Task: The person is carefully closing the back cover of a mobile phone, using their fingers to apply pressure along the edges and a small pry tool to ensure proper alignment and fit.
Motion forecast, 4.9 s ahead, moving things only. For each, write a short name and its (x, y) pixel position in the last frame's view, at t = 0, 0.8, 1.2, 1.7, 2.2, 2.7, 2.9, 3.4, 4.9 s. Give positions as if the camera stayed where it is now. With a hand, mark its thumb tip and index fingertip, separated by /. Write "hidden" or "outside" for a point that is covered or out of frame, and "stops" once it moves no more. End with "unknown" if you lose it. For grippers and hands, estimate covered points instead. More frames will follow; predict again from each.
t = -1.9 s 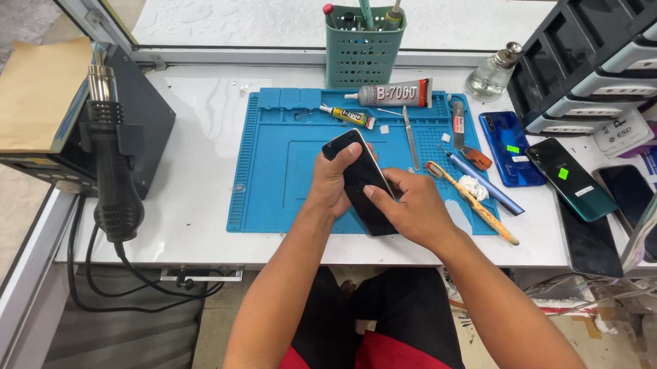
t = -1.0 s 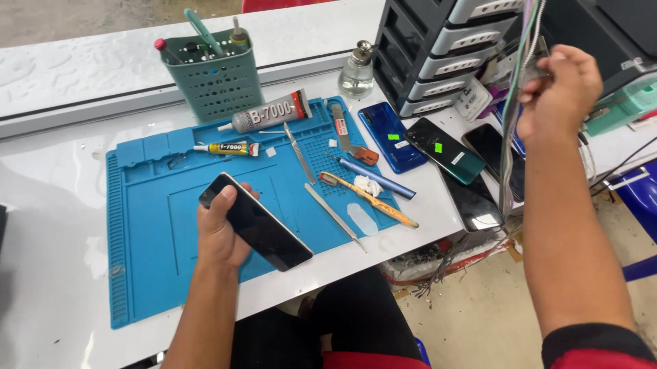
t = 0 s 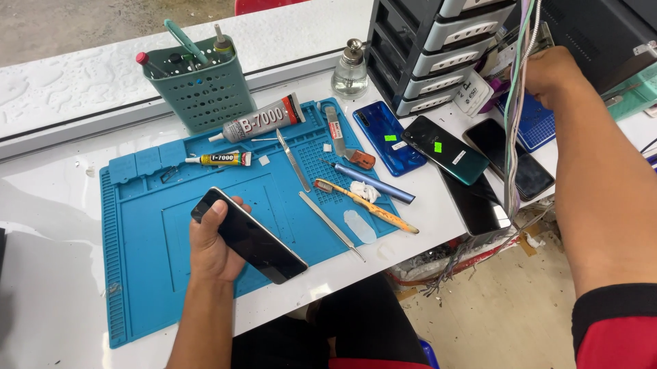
black smartphone: (249, 236) (249, 236) (239, 235) (238, 243) (253, 241) (249, 248) (250, 248) (253, 246) (259, 251)
small clear plastic shim: hidden hidden hidden (257, 183) (255, 197) (264, 192) stops
left hand: (222, 203)/(229, 201) (221, 203)/(224, 200) (219, 204)/(214, 204) (225, 204)/(222, 207) (242, 203)/(238, 205) (244, 206)/(238, 210) (245, 206)/(237, 211) (249, 206)/(240, 211) (255, 208)/(245, 218)
right hand: (510, 75)/(543, 70) (533, 81)/(526, 87) unknown

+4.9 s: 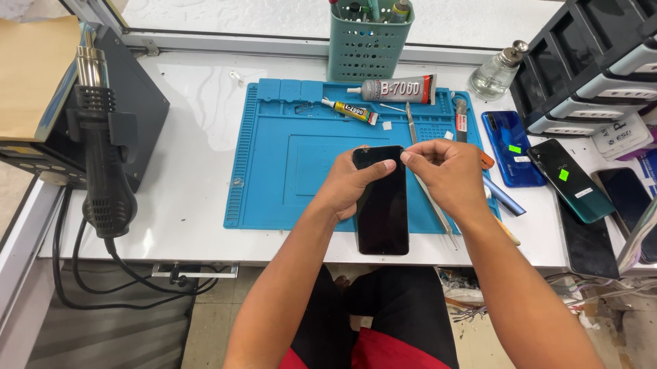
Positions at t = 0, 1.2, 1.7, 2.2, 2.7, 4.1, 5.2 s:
black smartphone: (381, 200) (374, 217) (368, 218) (371, 187) (382, 159) (368, 145) (370, 146)
small clear plastic shim: (403, 152) (402, 168) (395, 167) hidden hidden hidden hidden
left hand: (399, 161)/(382, 166) (403, 172)/(391, 179) (390, 171)/(381, 175) (369, 138)/(364, 152) (386, 148)/(386, 144) (397, 170)/(382, 155) (396, 170)/(382, 154)
right hand: (405, 155)/(405, 151) (403, 174)/(401, 160) (393, 173)/(390, 158) (399, 169)/(391, 149) (401, 199)/(394, 196) outside outside

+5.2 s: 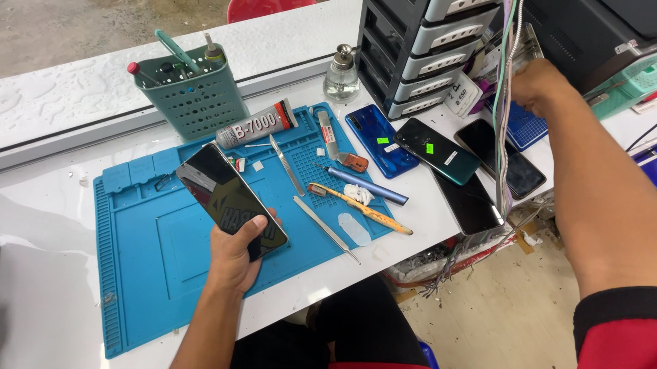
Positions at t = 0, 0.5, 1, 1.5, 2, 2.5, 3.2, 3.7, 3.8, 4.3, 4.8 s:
black smartphone: (231, 202) (231, 201) (226, 199) (222, 202) (223, 203) (230, 203) (235, 201) (237, 200) stops
left hand: (262, 217)/(253, 200) (262, 215)/(259, 203) (265, 216)/(252, 201) (263, 218)/(249, 206) (264, 218)/(249, 216) (265, 217)/(254, 215) (264, 215)/(256, 212) (268, 215)/(259, 212) stops
right hand: (512, 92)/(520, 86) (504, 96)/(516, 90) (454, 127)/(444, 117) (291, 221)/(291, 217) (291, 222)/(290, 219) (295, 217)/(294, 213) (287, 222)/(288, 218) (282, 223)/(283, 218) (283, 223)/(284, 218) (285, 223)/(288, 213) (282, 233)/(285, 215)

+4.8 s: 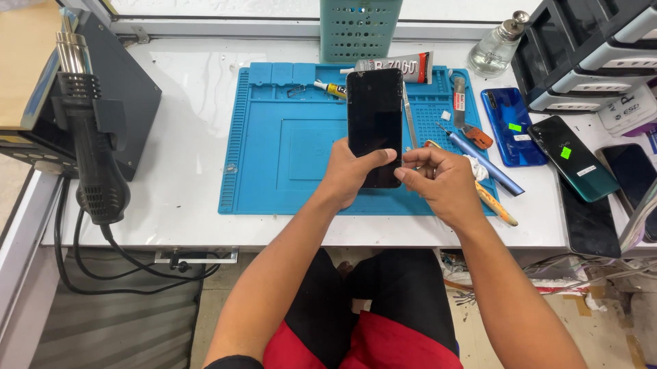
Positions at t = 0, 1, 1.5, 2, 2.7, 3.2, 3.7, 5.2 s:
black smartphone: (375, 128) (383, 138) (378, 136) (380, 137) (383, 144) (433, 141) (431, 145) (390, 147)
left hand: (397, 152)/(386, 151) (394, 163)/(394, 161) (384, 161)/(389, 161) (388, 161)/(389, 161) (380, 129)/(376, 141) (390, 144)/(389, 140) (392, 139)/(392, 133) (400, 149)/(394, 146)
right hand: (398, 174)/(405, 159) (390, 170)/(390, 169) (381, 180)/(383, 167) (379, 192)/(384, 168) (404, 180)/(404, 152) (486, 118)/(500, 108) (489, 133)/(486, 118) (410, 136)/(404, 126)

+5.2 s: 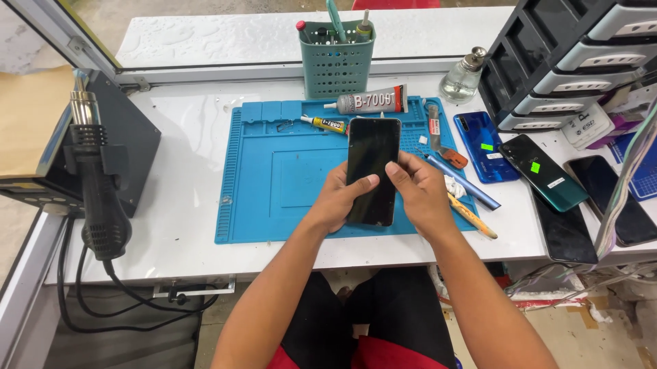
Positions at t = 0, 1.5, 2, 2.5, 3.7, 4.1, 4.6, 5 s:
black smartphone: (373, 172) (352, 177) (352, 176) (350, 177) (338, 167) (338, 167) (331, 165) (329, 161)
lilac charging cable: hidden (580, 283) (540, 308) (506, 329) (473, 272) (476, 280) (478, 281) (481, 290)
left hand: (381, 174)/(376, 172) (348, 164)/(376, 159) (350, 163)/(374, 158) (346, 165)/(371, 159) (318, 146)/(352, 144) (318, 146)/(352, 145) (317, 146)/(349, 141) (329, 148)/(352, 141)
right hand: (389, 162)/(384, 153) (551, 289)/(557, 290) unknown

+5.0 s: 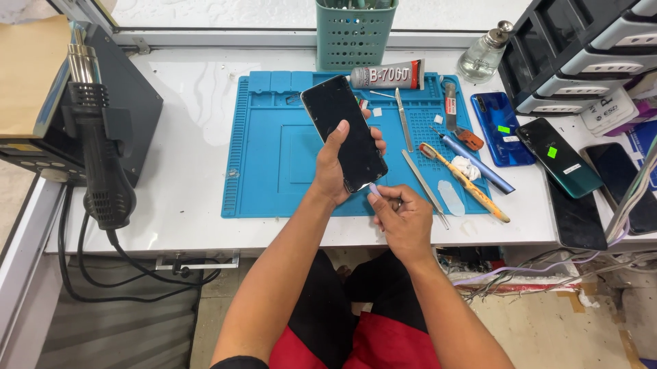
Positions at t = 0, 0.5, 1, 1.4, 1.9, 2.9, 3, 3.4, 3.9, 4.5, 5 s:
black smartphone: (344, 134) (349, 136) (353, 138) (354, 140) (357, 143) (364, 147) stops
left hand: (346, 120)/(369, 114) (346, 119)/(372, 115) (330, 118)/(382, 116) (329, 119)/(388, 121) (335, 122)/(392, 130) (342, 124)/(399, 137) (343, 125)/(399, 138) (344, 124)/(400, 137) stops
right hand: (373, 195)/(376, 191) (373, 195)/(376, 192) (370, 200)/(376, 194) (369, 202)/(376, 197) (369, 204)/(376, 201) (368, 207)/(384, 220) stops

